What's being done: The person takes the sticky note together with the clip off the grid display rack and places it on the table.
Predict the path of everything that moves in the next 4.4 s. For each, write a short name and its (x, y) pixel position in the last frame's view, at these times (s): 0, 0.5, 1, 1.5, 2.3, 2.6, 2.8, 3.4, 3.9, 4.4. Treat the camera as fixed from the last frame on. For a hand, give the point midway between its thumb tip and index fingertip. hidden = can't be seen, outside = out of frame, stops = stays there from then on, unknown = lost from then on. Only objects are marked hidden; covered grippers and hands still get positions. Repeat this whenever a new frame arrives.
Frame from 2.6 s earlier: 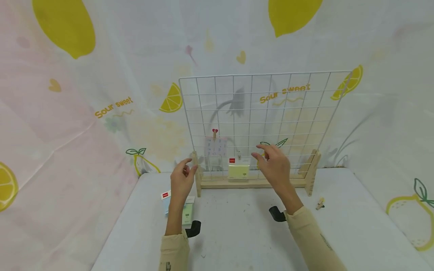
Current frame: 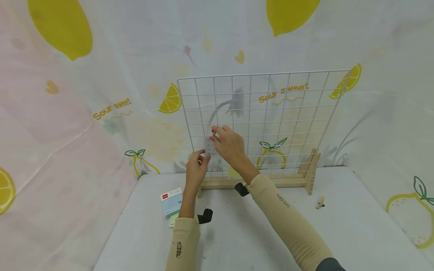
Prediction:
pale pink patterned sticky note: (212, 148) (211, 147) (210, 148) (212, 148) (213, 152) (212, 153) (211, 155) (207, 158) (201, 162) (192, 166)
wooden clip with red-pink decoration: (214, 134) (214, 134) (215, 134) (215, 135) (224, 138) (226, 139) (228, 141) (237, 145) (244, 152) (258, 159)
left hand: (204, 153) (204, 155) (203, 154) (203, 154) (200, 159) (199, 161) (198, 162) (193, 165) (189, 169) (180, 173)
right hand: (207, 133) (209, 134) (209, 134) (210, 132) (220, 136) (222, 138) (224, 140) (233, 146) (242, 153) (255, 159)

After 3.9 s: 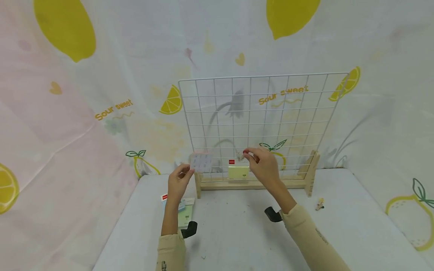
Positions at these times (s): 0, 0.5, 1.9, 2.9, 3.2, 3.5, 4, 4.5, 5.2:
pale pink patterned sticky note: (201, 163) (192, 166) (174, 178) (170, 189) (172, 191) (171, 192) (168, 196) (168, 200) (167, 200)
wooden clip with red-pink decoration: (244, 154) (257, 160) (292, 176) (311, 189) (312, 192) (315, 197) stops
left hand: (189, 170) (180, 174) (162, 187) (156, 197) (158, 199) (157, 202) (155, 206) (158, 212) (161, 202)
right hand: (242, 154) (254, 160) (289, 176) (309, 189) (312, 192) (314, 196) (318, 198) (319, 199) (314, 192)

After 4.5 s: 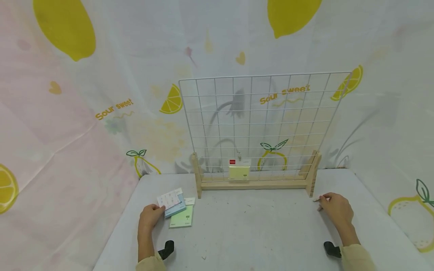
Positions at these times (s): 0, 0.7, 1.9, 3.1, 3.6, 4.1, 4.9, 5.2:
left hand: (158, 211) (161, 202) (189, 189) (210, 179) (216, 176) (221, 175) (226, 174) (227, 174)
right hand: (320, 199) (316, 193) (290, 177) (258, 165) (248, 160) (241, 157) (236, 155) (236, 155)

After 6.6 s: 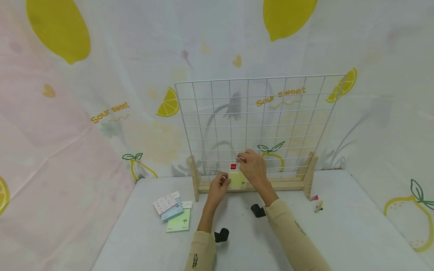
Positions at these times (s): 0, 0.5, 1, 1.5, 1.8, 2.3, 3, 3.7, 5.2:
yellow sticky note pack: (238, 177) (237, 178) (235, 180) (230, 185) (225, 185) (216, 188) (200, 194) (184, 199) (173, 206)
wooden clip with pale decoration: (240, 159) (242, 158) (247, 161) (253, 164) (257, 166) (263, 172) (279, 178) (293, 184) (323, 200)
left hand: (226, 179) (226, 180) (224, 182) (218, 186) (213, 187) (204, 189) (187, 195) (171, 201) (159, 208)
right hand: (234, 158) (237, 157) (242, 160) (247, 164) (252, 167) (260, 172) (274, 178) (289, 184) (321, 199)

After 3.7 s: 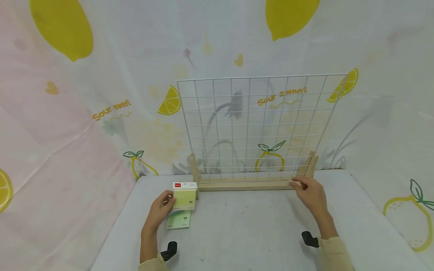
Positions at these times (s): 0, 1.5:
yellow sticky note pack: (184, 196) (174, 204)
wooden clip with pale decoration: (294, 183) (322, 199)
left hand: (172, 199) (160, 206)
right hand: (289, 183) (321, 198)

